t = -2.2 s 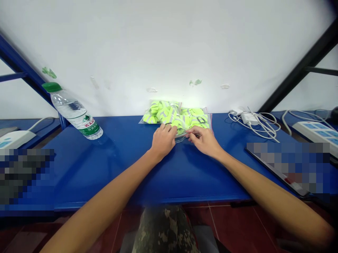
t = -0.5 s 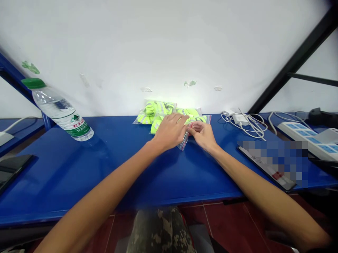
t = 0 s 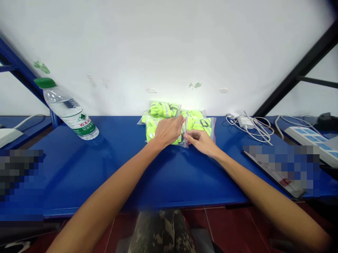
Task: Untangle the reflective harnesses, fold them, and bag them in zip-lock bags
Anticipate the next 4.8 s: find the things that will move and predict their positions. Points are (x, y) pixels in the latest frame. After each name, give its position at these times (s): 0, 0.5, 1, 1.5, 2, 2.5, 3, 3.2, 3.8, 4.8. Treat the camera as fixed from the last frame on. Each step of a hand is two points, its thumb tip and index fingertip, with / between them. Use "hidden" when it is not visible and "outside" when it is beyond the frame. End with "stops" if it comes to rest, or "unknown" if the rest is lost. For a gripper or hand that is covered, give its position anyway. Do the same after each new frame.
neon yellow reflective harness: (164, 131) (164, 132) (164, 133) (163, 130) (163, 130) (165, 131) (166, 134) (167, 135) stops
left hand: (184, 122)/(180, 125) (182, 121)/(179, 124) (183, 126)/(180, 124) (180, 120)/(178, 121) (178, 115)/(178, 117) (181, 117)/(180, 121) (186, 126)/(183, 124) (186, 126)/(185, 125) (186, 130)/(186, 121) (186, 128)/(184, 118)

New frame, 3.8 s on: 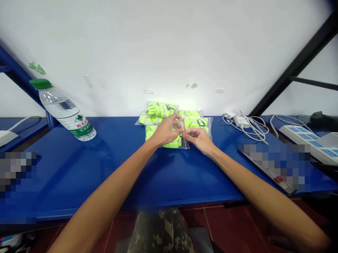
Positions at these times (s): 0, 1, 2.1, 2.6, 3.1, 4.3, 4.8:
clear zip-lock bag: (166, 136) (167, 138) (165, 136) (163, 134) (161, 132) (164, 137) (164, 137)
left hand: (183, 130)/(183, 122) (183, 128)/(181, 118) (182, 131)/(183, 119) (179, 131)/(183, 121) (177, 127)/(180, 119) (180, 133)/(184, 121) (180, 129)/(183, 115)
right hand: (181, 135)/(184, 136) (181, 134)/(184, 136) (181, 142)/(183, 135) (182, 142)/(181, 135) (183, 141)/(181, 136) (179, 136)/(182, 141) (179, 135)/(182, 138)

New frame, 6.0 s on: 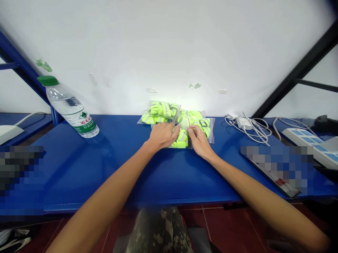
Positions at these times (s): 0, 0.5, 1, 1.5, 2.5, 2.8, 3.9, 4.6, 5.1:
clear zip-lock bag: (171, 136) (172, 137) (169, 136) (167, 135) (168, 132) (167, 133) (162, 137) (154, 137) (145, 139)
neon yellow reflective harness: (170, 136) (171, 137) (168, 136) (166, 135) (167, 132) (166, 133) (161, 137) (168, 139) (200, 105)
left hand: (180, 126)/(172, 133) (176, 124)/(172, 134) (172, 123)/(168, 132) (170, 122)/(169, 123) (189, 133)/(181, 130) (182, 131)/(179, 137) (172, 125)/(174, 130) (146, 129)/(145, 128) (134, 123)/(134, 124)
right hand: (188, 128)/(186, 131) (179, 124)/(178, 131) (178, 123)/(178, 133) (180, 136)/(182, 131) (185, 125)/(187, 122) (184, 126)/(186, 123) (174, 137)/(179, 141) (189, 125)/(190, 115) (195, 117)/(193, 115)

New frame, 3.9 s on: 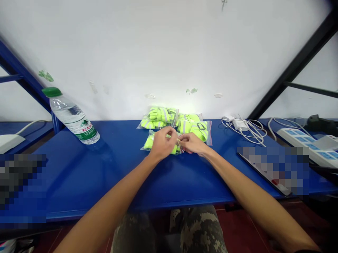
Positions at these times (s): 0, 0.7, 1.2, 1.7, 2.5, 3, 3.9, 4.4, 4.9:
clear zip-lock bag: (163, 142) (154, 142) (145, 145) (135, 153) (142, 161) stops
neon yellow reflective harness: (162, 142) (168, 144) (197, 110) (161, 142) (182, 149) (173, 144) stops
clear zip-lock bag: (195, 130) (195, 130) (195, 130) (194, 132) (196, 129) (196, 129) (194, 127) (213, 119) (174, 137)
neon yellow reflective harness: (193, 130) (193, 130) (193, 130) (192, 132) (194, 129) (194, 127) (193, 126) (207, 116) (173, 136)
left hand: (172, 130)/(173, 134) (146, 133)/(145, 133) (135, 128)/(135, 129) (157, 136)/(150, 128) (185, 133)/(175, 127) (211, 131)/(202, 136) (197, 121)/(196, 127) (211, 121)/(213, 119) (146, 119)/(153, 131)
right hand: (174, 140)/(179, 145) (188, 129)/(189, 120) (193, 121)/(192, 119) (206, 132)/(207, 131) (205, 124)/(207, 122) (205, 124)/(204, 126) (205, 125)/(207, 124) (217, 124)/(224, 118) (181, 142)/(179, 137)

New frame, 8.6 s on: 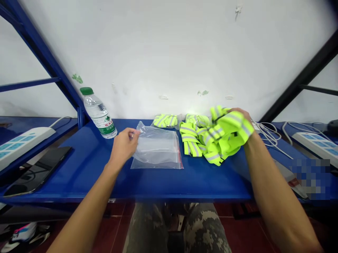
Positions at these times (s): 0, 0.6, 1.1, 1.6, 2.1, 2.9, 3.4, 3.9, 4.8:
clear zip-lock bag: (156, 141) (157, 150) stops
neon yellow reflective harness: (228, 132) (210, 135) stops
clear zip-lock bag: (166, 122) (165, 122) (172, 122) (178, 123) (181, 121) (157, 139) (158, 149) (154, 145) (154, 145)
neon yellow reflective harness: (165, 122) (164, 121) (172, 121) (179, 122) (181, 119) (220, 102) (214, 124) (209, 142) (209, 142)
clear zip-lock bag: (197, 120) (197, 120) (197, 120) (197, 120) (197, 120) (197, 120) (197, 120) (195, 119) (190, 115)
neon yellow reflective harness: (196, 120) (196, 120) (196, 120) (196, 120) (196, 120) (196, 120) (196, 120) (194, 119) (189, 115)
left hand: (140, 130)/(138, 132) (171, 155)/(169, 143) (177, 110)/(174, 116) (178, 116)/(176, 123) (178, 114)/(177, 121) (138, 119)/(137, 125) (174, 147)/(172, 138) (174, 120)/(173, 124) (182, 116)/(182, 123)
right hand: (226, 112)/(227, 113) (178, 122)/(178, 116) (173, 117)/(175, 113) (179, 120)/(182, 117) (183, 118)/(183, 117) (226, 102)/(223, 107) unknown

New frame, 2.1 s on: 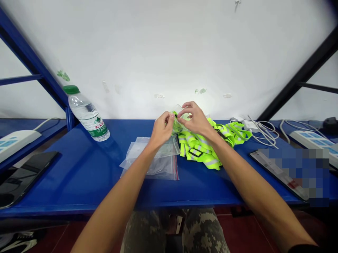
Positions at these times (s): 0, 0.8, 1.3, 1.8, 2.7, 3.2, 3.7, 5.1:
clear zip-lock bag: (151, 167) (151, 167) (151, 167) (151, 167) (151, 167) (151, 167) (151, 167) (138, 155)
neon yellow reflective harness: (198, 150) (198, 150) (198, 150) (198, 150) (198, 150) (198, 150) (198, 150) (208, 135)
clear zip-lock bag: (151, 162) (151, 162) (151, 162) (151, 162) (151, 162) (151, 162) (151, 162) (139, 152)
clear zip-lock bag: (153, 153) (153, 153) (153, 153) (153, 153) (153, 153) (153, 153) (153, 153) (139, 149)
neon yellow reflective harness: (209, 141) (209, 141) (209, 141) (209, 141) (209, 141) (209, 141) (209, 141) (215, 129)
clear zip-lock bag: (177, 122) (153, 142) (153, 153) (149, 148) (149, 148) (149, 148) (149, 148) (139, 146)
neon yellow reflective harness: (177, 123) (221, 103) (214, 128) (208, 146) (208, 146) (208, 146) (208, 146) (208, 127)
clear zip-lock bag: (196, 120) (196, 120) (196, 120) (193, 119) (187, 117) (190, 117) (187, 120) (141, 143)
neon yellow reflective harness: (197, 120) (197, 120) (197, 120) (193, 119) (185, 117) (191, 116) (196, 121) (203, 123)
left hand: (174, 115)/(173, 123) (130, 121)/(130, 127) (171, 150)/(169, 140) (170, 122)/(170, 125) (179, 116)/(179, 124) (188, 120)/(189, 121) (161, 112)/(162, 124) (166, 138)/(157, 133)
right hand: (180, 119)/(179, 117) (225, 101)/(221, 106) unknown

